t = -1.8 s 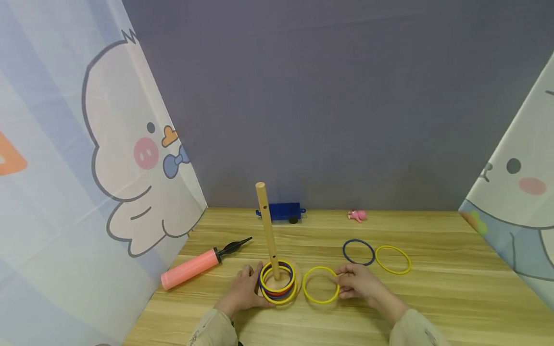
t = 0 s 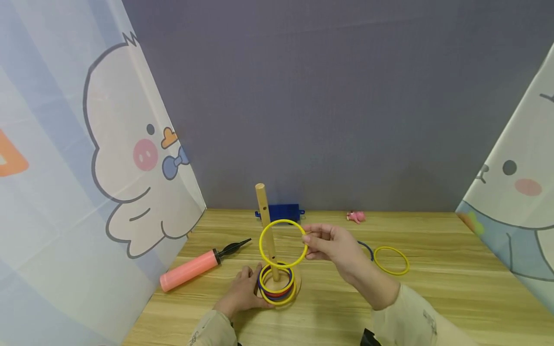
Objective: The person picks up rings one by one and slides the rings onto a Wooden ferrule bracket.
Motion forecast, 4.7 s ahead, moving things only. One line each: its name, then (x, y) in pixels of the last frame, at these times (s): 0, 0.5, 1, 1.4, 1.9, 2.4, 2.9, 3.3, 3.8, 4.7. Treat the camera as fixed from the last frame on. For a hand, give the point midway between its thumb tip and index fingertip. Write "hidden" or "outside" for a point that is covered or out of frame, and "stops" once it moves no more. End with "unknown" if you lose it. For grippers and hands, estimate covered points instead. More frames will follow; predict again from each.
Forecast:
yellow plastic ring: (284, 244) (273, 214) (273, 195) (273, 216) (279, 254) (276, 278) stops
right hand: (301, 239) (295, 211) (294, 192) (291, 215) (293, 252) (289, 276) (304, 275) (339, 276) (389, 275) (414, 281)

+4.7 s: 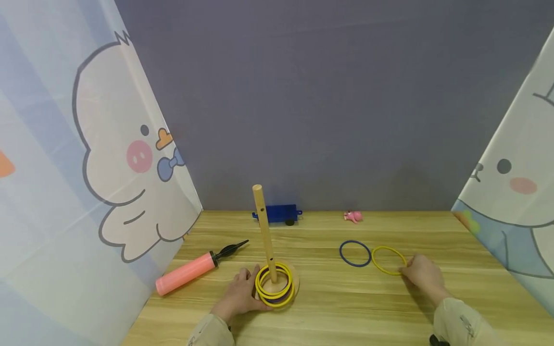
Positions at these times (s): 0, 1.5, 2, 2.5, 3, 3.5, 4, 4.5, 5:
yellow plastic ring: (390, 260) (348, 295) (332, 287) (320, 284) (309, 280) (301, 280) (295, 274) (288, 256) (277, 223)
right hand: (412, 280) (365, 292) (350, 287) (337, 283) (326, 279) (319, 278) (313, 271) (307, 253) (299, 223)

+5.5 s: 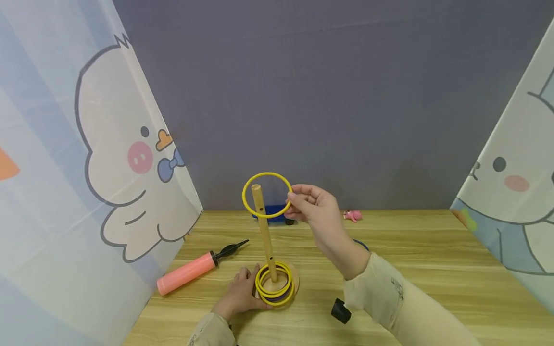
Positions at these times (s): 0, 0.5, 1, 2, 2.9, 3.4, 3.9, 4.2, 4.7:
yellow plastic ring: (267, 195) (273, 210) (278, 253) (277, 281) stops
blue plastic ring: (357, 250) (357, 250) (357, 250) (357, 250) (357, 250) (357, 250) (354, 250) (353, 251) (353, 270)
right hand: (289, 193) (292, 208) (293, 251) (300, 277) (355, 272) (371, 265) unknown

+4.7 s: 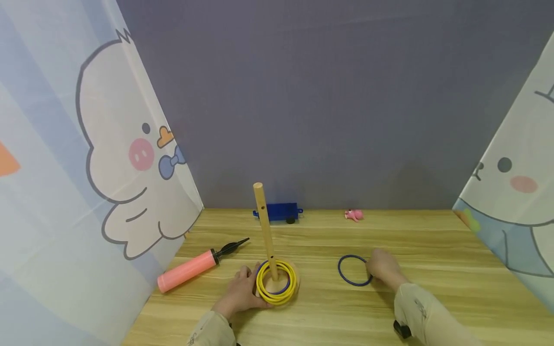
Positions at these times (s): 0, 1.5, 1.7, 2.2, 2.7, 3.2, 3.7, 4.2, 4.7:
blue plastic ring: (355, 270) (319, 297) (313, 296) (302, 287) (290, 275) (281, 251) (270, 214) (267, 205) (272, 246)
right hand: (377, 277) (333, 292) (327, 290) (316, 281) (306, 269) (298, 245) (290, 208) (285, 200) (286, 239)

